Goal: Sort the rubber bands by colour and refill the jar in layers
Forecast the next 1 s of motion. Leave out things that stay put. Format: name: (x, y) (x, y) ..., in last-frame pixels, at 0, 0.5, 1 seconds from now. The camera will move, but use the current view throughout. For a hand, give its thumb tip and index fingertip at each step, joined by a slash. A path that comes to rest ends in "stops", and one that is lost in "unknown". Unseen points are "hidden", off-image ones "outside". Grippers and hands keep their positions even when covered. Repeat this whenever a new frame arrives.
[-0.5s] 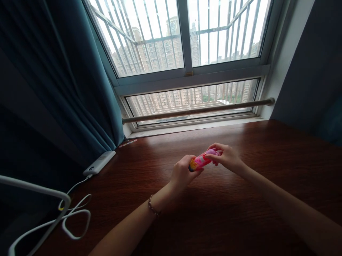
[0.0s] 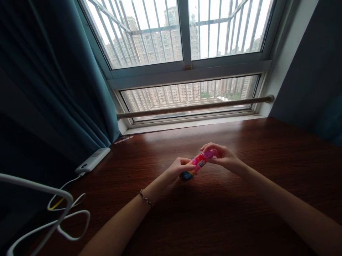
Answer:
left hand: (198, 168)/(199, 171) (199, 172)/(198, 169) (191, 163)/(200, 173)

